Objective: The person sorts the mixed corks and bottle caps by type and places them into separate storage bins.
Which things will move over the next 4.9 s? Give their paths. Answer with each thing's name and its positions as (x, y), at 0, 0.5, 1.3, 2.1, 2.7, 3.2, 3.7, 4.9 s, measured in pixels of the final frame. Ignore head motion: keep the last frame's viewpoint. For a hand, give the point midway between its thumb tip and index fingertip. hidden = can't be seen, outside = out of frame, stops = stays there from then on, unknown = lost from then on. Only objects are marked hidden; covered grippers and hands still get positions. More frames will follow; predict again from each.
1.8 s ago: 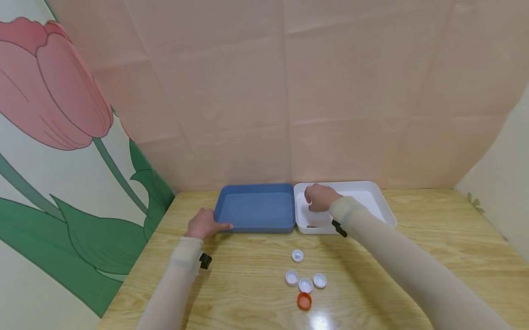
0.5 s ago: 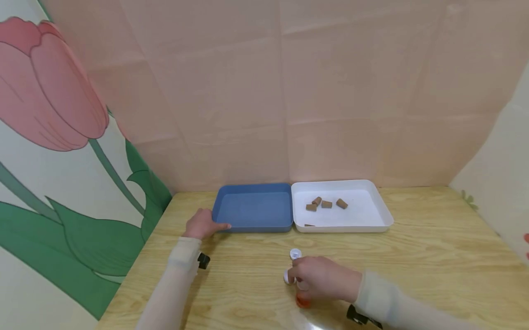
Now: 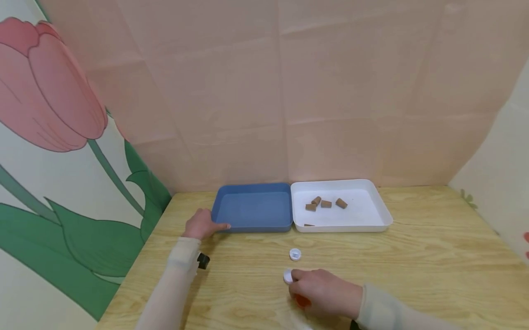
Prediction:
left hand: (230, 225) (230, 226) (230, 226) (230, 225) (230, 223) (246, 234) (278, 265) (299, 280)
right hand: (308, 304) (308, 305) (314, 282) (324, 280) (326, 282) (343, 252) (384, 214) (387, 213)

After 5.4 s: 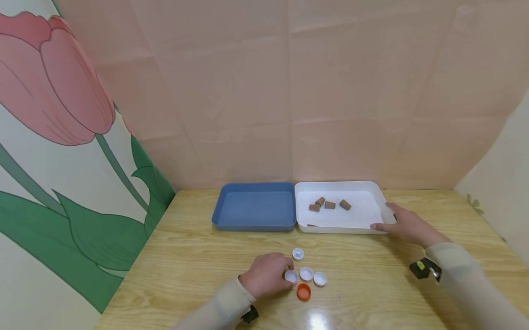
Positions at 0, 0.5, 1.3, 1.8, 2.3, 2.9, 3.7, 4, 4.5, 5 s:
white bottle cap: (291, 276) (286, 271) (275, 248) (269, 233) (259, 216) (253, 208) (242, 208) (240, 209) stops
left hand: (301, 280) (297, 274) (286, 251) (279, 239) (269, 223) (263, 212) (249, 210) (248, 211) (248, 213) (247, 209)

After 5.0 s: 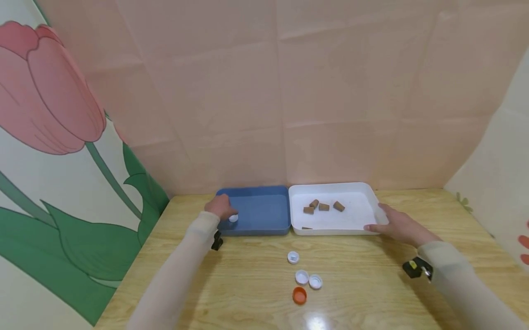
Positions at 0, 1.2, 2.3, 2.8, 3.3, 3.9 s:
orange bottle cap: (299, 296) (299, 296) (300, 293) (298, 291) (291, 278) (270, 239)
left hand: (242, 213) (298, 275) (309, 295) (307, 293) (299, 281) (281, 243)

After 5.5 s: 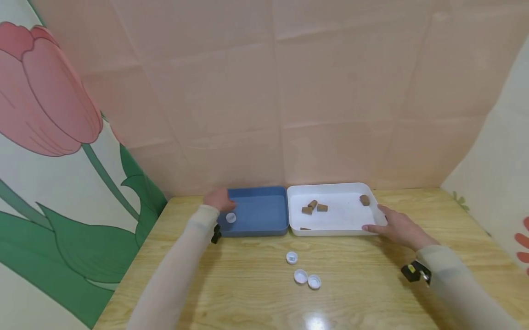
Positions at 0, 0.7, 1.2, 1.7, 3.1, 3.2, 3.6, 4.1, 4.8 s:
orange bottle cap: (231, 204) (221, 215) stops
white bottle cap: (300, 277) (300, 277) (300, 277) (300, 277) (300, 277) (301, 277) (303, 285) (304, 292) (305, 294)
left hand: (240, 206) (230, 214) (229, 215) (231, 208) (311, 281) (312, 282) (313, 287) (312, 295) (315, 297)

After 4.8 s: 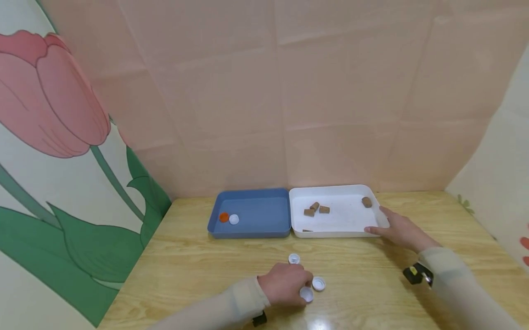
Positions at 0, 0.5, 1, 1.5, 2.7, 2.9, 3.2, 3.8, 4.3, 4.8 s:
white bottle cap: (307, 294) (306, 293) (307, 292) (298, 270) (265, 221) (258, 217) (247, 213) (231, 209) stops
left hand: (316, 298) (317, 297) (318, 297) (308, 274) (275, 224) (268, 221) (257, 216) (238, 212) stops

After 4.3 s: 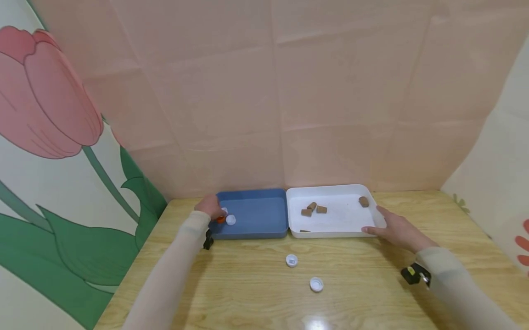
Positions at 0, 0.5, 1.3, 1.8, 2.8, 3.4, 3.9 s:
left hand: (231, 214) (231, 214) (232, 215) (233, 213) (277, 227) (299, 258) (303, 264)

